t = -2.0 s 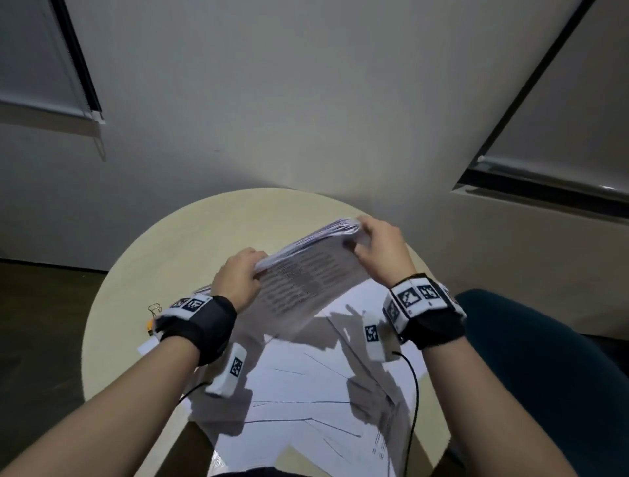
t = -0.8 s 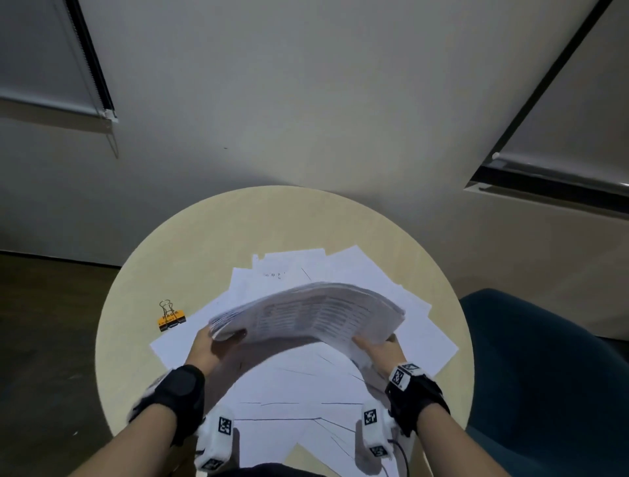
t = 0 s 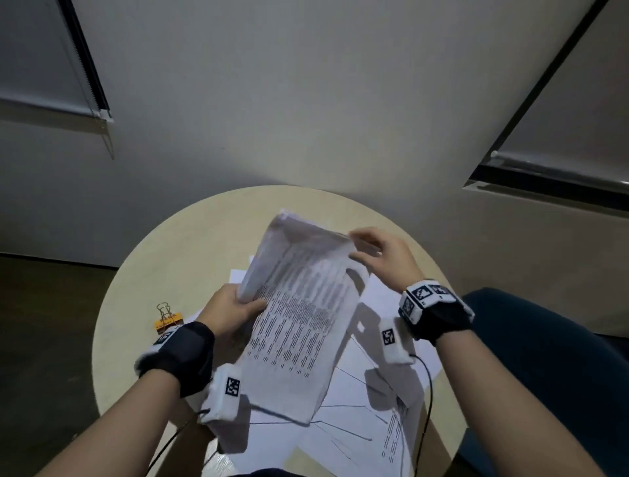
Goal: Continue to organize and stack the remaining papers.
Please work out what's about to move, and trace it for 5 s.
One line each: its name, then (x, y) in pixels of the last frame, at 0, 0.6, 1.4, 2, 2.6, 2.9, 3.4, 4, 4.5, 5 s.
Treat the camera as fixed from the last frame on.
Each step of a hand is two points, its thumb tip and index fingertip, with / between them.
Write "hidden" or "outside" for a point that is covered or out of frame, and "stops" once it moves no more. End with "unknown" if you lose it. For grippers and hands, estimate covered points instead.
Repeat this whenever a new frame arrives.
thick stack of printed papers: (297, 317) (251, 364) (250, 367) (229, 366) (240, 367) (244, 367) (248, 370) (249, 372) (219, 376) (223, 370)
sheets marked IT LOGS: hidden (363, 327) (344, 298) (311, 324) (259, 358) hidden hidden hidden hidden hidden
sheets marked TASKLIST: hidden hidden hidden hidden (344, 332) (344, 332) (358, 350) (361, 348) (330, 339) (336, 334)
left hand: (265, 303)/(250, 309) (214, 368)/(208, 373) (213, 375)/(206, 381) (214, 375)/(207, 380) (203, 339)/(210, 362) (211, 365)/(209, 371) (203, 377)/(206, 377) (204, 380)/(204, 384) (165, 379)/(171, 375) (173, 371)/(176, 374)
right hand: (350, 255)/(350, 240) (337, 381)/(365, 342) (391, 340)/(392, 346) (359, 305)/(351, 311) (309, 379)/(312, 379) (300, 408)/(316, 352) (337, 466)/(338, 375) (340, 407)/(350, 365) (284, 372)/(331, 335) (291, 372)/(318, 337)

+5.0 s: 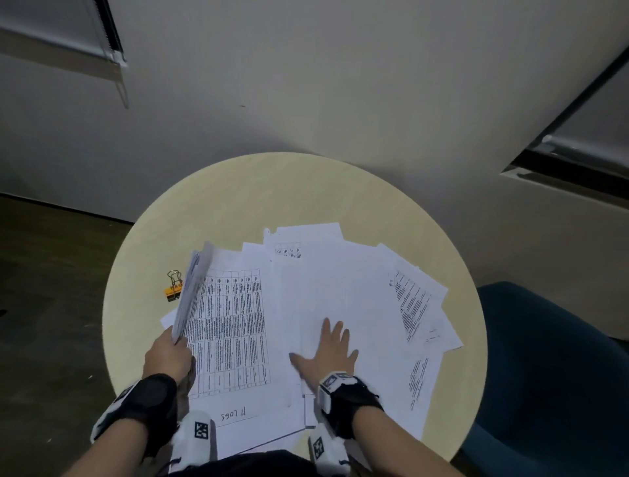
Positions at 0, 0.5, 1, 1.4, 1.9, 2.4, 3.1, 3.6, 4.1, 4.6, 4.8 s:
thick stack of printed papers: (231, 344) (230, 344) (228, 343) (229, 343) (228, 346) (227, 344) (217, 342) (232, 344) (245, 347) (248, 338) (281, 289)
sheets marked TASKLIST: (349, 320) (343, 294) (332, 299) (332, 302) (335, 302) (341, 284) (277, 329) (271, 328) (286, 357) hidden hidden
left hand: (182, 341)/(185, 343) (182, 341)/(184, 344) (181, 339)/(185, 343) (182, 339)/(185, 342) (179, 341)/(182, 344) (180, 339)/(182, 340) (197, 343)/(201, 351) (201, 322)/(203, 335) (202, 323)/(201, 345) (229, 321)/(224, 330) (254, 289)/(240, 299)
right hand: (299, 353)/(330, 320) (353, 328)/(337, 309) (320, 357)/(325, 315) (339, 366)/(336, 340) (331, 355)/(316, 321) (371, 308)/(364, 307) (336, 353)/(327, 343) (324, 335)/(312, 338) (336, 343)/(339, 324) (278, 346)/(296, 330) (311, 299)/(325, 285)

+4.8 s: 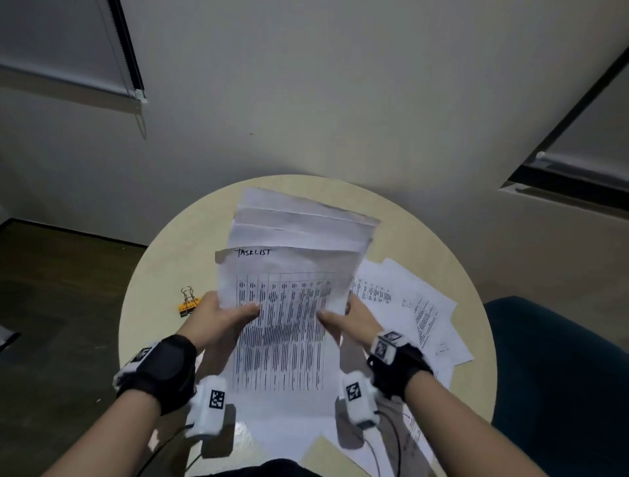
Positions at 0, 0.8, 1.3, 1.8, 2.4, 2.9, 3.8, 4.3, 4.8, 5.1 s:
thick stack of printed papers: (290, 300) (318, 270) (325, 302) (324, 292) (316, 316) (316, 305) (315, 310) (302, 297) (313, 282) (297, 352)
left hand: (265, 299)/(252, 310) (285, 271)/(284, 270) (295, 266)/(293, 225) (243, 273)/(240, 258) (258, 300)/(253, 289) (272, 300)/(261, 289) (266, 326)/(257, 315) (259, 318)/(257, 307) (275, 301)/(273, 299) (259, 326)/(254, 345)
right hand: (319, 310)/(332, 297) (361, 254)/(404, 219) (397, 293)/(394, 292) (401, 317)/(404, 306) (367, 334)/(384, 320) (378, 330)/(387, 322) (366, 341)/(387, 344) (371, 316)/(373, 315) (341, 303)/(338, 295) (335, 341)/(333, 335)

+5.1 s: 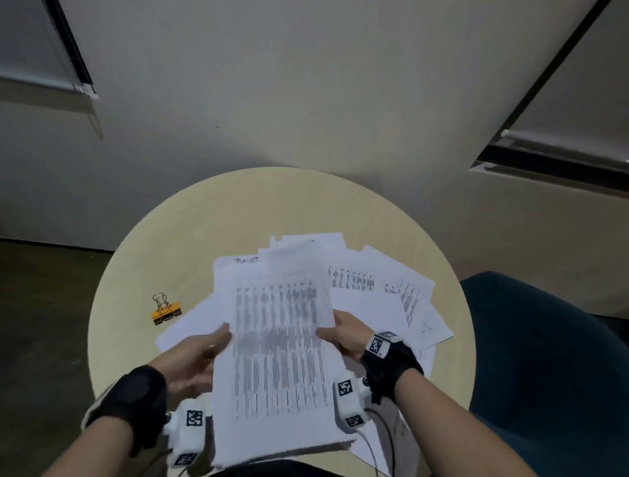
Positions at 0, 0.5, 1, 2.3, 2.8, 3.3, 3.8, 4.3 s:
thick stack of printed papers: (277, 349) (243, 357) (242, 358) (247, 364) (244, 361) (244, 356) (242, 360) (244, 355)
single sheet with printed table: (369, 310) (369, 310) (357, 294) (249, 353) hidden hidden hidden hidden
printed sheets marked HR: (352, 278) (352, 278) (352, 278) (338, 308) (358, 286) (257, 340) (249, 347) (243, 346)
bunch of printed table sheets: hidden (294, 259) (294, 259) (294, 259) (294, 259) (294, 259) (313, 283) (358, 246)
left hand: (235, 327)/(232, 348) (202, 352)/(196, 353) (203, 353)/(195, 352) (211, 349)/(203, 352) (196, 352)/(194, 367) (221, 338)/(211, 353) (195, 362)/(208, 350) (193, 352)/(203, 354)
right hand: (316, 334)/(314, 328) (337, 404)/(340, 343) (368, 323)/(364, 326) (359, 339)/(390, 340) (356, 321)/(364, 330) (278, 376)/(294, 356) (337, 321)/(357, 316) (381, 279)/(388, 292)

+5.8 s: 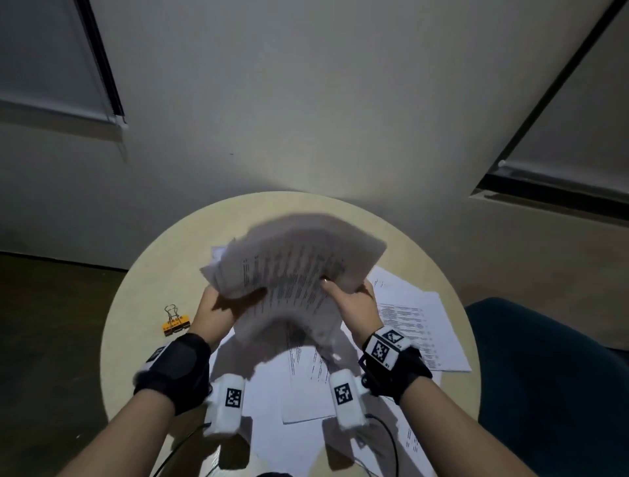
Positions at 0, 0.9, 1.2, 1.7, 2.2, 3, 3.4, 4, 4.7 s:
thick stack of printed papers: (293, 280) (306, 285) (315, 286) (306, 272) (302, 326) (299, 316) (287, 316) (320, 327) (261, 381)
left hand: (266, 288)/(262, 268) (286, 284)/(278, 271) (282, 286)/(274, 295) (258, 250)/(205, 212) (251, 324)/(249, 315) (239, 333)/(237, 322) (227, 324)/(229, 309) (264, 352)/(250, 341) (224, 378)/(219, 389)
right hand: (322, 281)/(326, 272) (343, 294)/(341, 286) (347, 281)/(380, 250) (376, 272)/(373, 257) (362, 356)/(379, 345) (352, 348)/(359, 337) (347, 325)/(348, 322) (350, 346)/(348, 359) (368, 363)/(392, 327)

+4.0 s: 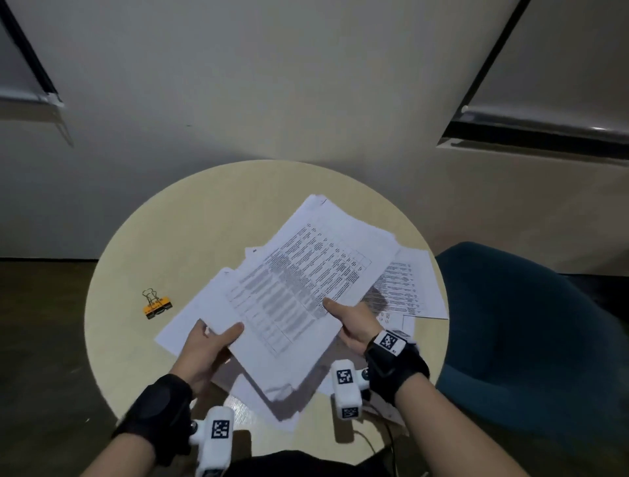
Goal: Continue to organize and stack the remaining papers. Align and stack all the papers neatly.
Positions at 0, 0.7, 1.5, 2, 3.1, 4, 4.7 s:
thick stack of printed papers: (295, 290) (248, 346) (245, 342) (246, 343) (246, 361) (246, 361) (249, 366)
few white sheets with printed tables: (403, 285) (380, 271) (359, 278) (354, 273) (347, 311) (371, 255) (263, 345)
left hand: (243, 320)/(230, 312) (212, 349)/(209, 358) (216, 346)/(209, 360) (216, 345)/(209, 356) (207, 376)/(205, 385) (207, 371)/(204, 374) (173, 326)/(194, 334)
right hand: (324, 304)/(324, 315) (346, 317)/(367, 282) (403, 309)/(385, 303) (354, 308)/(400, 299) (368, 339)/(384, 331) (381, 290)/(391, 288) (317, 319)/(325, 317)

